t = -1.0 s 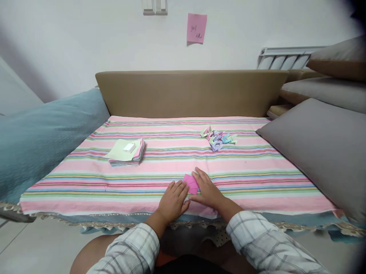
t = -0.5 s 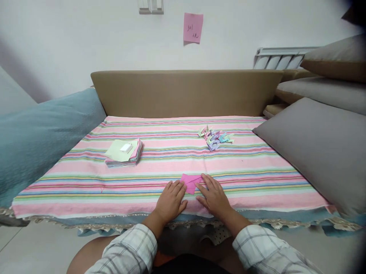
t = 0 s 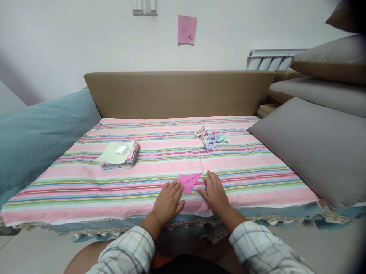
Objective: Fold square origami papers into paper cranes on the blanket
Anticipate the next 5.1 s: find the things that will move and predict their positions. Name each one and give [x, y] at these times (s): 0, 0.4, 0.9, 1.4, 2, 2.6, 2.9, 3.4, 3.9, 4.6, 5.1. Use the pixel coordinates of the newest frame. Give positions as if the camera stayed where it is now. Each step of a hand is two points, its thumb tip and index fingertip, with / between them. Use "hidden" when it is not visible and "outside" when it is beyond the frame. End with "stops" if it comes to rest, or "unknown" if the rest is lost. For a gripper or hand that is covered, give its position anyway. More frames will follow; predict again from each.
bright pink origami paper: [189, 182] [186, 185] [185, 182] [181, 184] [183, 181] [184, 182] stops
left hand: [184, 201]/[185, 187] [184, 200]/[184, 187] [180, 187]/[182, 187] [173, 181]/[176, 173] [188, 203]/[187, 184] [187, 203]/[187, 183] [188, 201]/[187, 183] [188, 203]/[188, 183] stops
right hand: [198, 189]/[202, 179] [191, 197]/[187, 183] [190, 193]/[188, 181] [186, 182]/[187, 184] [188, 191]/[184, 184] [186, 195]/[185, 186] [187, 199]/[186, 186] [189, 196]/[189, 185] [193, 191]/[196, 181] [185, 195]/[187, 177] [189, 194]/[190, 178]

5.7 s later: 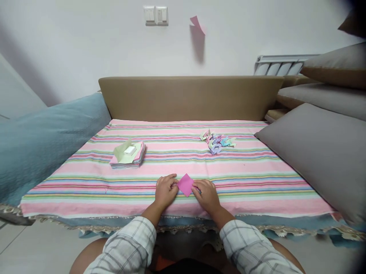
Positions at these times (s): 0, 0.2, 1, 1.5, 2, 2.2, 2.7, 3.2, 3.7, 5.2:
bright pink origami paper: [186, 185] [186, 185] [188, 184] [187, 183] [188, 182] [189, 181] [189, 181] [193, 181] [194, 180] [191, 182]
left hand: [175, 185]/[180, 183] [176, 185]/[181, 184] [188, 187]/[190, 182] [191, 197]/[191, 182] [192, 196]/[191, 183] [191, 192]/[191, 182] [192, 188]/[189, 173] [194, 187]/[194, 175] [194, 190]/[192, 181] [185, 179]/[183, 176]
right hand: [193, 187]/[192, 185] [193, 187]/[192, 184] [193, 187]/[191, 180] [193, 186]/[191, 181] [194, 186]/[192, 182] [195, 186]/[193, 183] [196, 186]/[193, 182] [201, 183]/[199, 174] [202, 181]/[199, 174] [197, 184]/[199, 187]

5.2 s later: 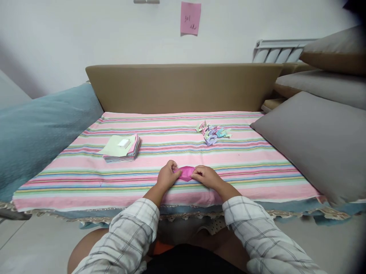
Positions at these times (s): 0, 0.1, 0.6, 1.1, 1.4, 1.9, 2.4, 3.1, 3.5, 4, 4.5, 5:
bright pink origami paper: [186, 173] [186, 173] [189, 172] [194, 172] [193, 173] [192, 172] [194, 172] [192, 173] [189, 173] [186, 173] [184, 174] [183, 175]
left hand: [180, 171]/[178, 168] [179, 171]/[178, 168] [189, 178]/[190, 173] [193, 178]/[193, 176] [193, 177]/[192, 178] [193, 178]/[192, 178] [194, 176]/[191, 178] [193, 177]/[189, 180] [187, 176]/[185, 177] [182, 177]/[181, 177] [179, 175]/[177, 177] [179, 177]/[176, 178]
right hand: [192, 175]/[193, 178] [192, 175]/[193, 177] [191, 175]/[194, 177] [200, 167]/[198, 167] [196, 170]/[196, 172] [195, 171]/[195, 173] [204, 171]/[197, 169] [197, 177]/[194, 175] [196, 175]/[194, 176] [193, 175]/[192, 176] [189, 175]/[191, 176] [187, 177]/[190, 177]

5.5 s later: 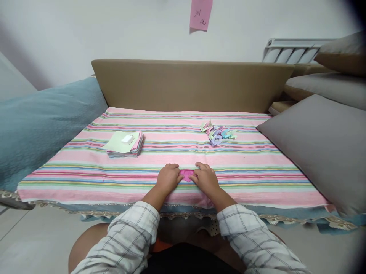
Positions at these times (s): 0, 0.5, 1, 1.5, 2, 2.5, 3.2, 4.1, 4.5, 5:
left hand: [183, 177]/[180, 178] [175, 174]/[174, 175] [176, 174]/[175, 175] [175, 175]/[174, 178] [166, 175]/[170, 172] [187, 190]/[192, 181] [188, 191]/[193, 180] stops
right hand: [190, 177]/[193, 176] [191, 177]/[193, 177] [190, 177]/[193, 176] [190, 177]/[193, 177] [190, 177]/[193, 177] [192, 175]/[194, 176] [197, 175]/[198, 176] [207, 170]/[205, 169] [199, 174]/[202, 179] [200, 174]/[202, 179]

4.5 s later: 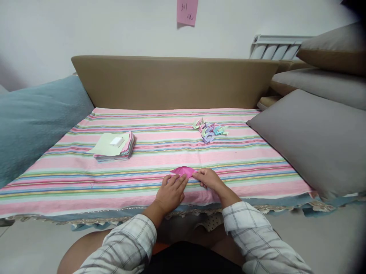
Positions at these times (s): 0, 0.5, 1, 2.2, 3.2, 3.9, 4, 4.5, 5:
left hand: [183, 192]/[190, 179] [183, 192]/[189, 179] [183, 192]/[189, 179] [183, 192]/[188, 179] [184, 192]/[189, 179] [183, 192]/[189, 179] [183, 191]/[189, 179] [187, 177]/[188, 172] [180, 168]/[181, 168]
right hand: [192, 174]/[196, 178] [193, 173]/[197, 178] [191, 172]/[195, 177] [190, 172]/[194, 175] [198, 173]/[195, 172] [193, 181]/[195, 174] [194, 180]/[196, 174] [192, 184]/[188, 177] [192, 183]/[188, 177]

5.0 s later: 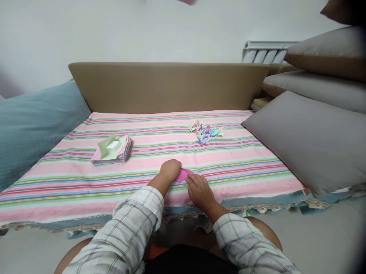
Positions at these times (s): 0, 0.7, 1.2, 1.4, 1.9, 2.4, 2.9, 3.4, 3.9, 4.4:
left hand: [177, 170]/[178, 170] [182, 174]/[186, 172] [183, 178]/[185, 175] [182, 178]/[183, 176] [185, 174]/[188, 168] [183, 178]/[188, 172] [183, 181]/[188, 174] [183, 184]/[189, 177] stops
right hand: [188, 185]/[185, 179] [188, 185]/[184, 178] [188, 185]/[186, 178] [189, 185]/[188, 177] [189, 185]/[187, 177] [189, 186]/[187, 177] [189, 186]/[188, 177] [190, 186]/[188, 177] [198, 172]/[194, 171] [191, 167]/[193, 174]

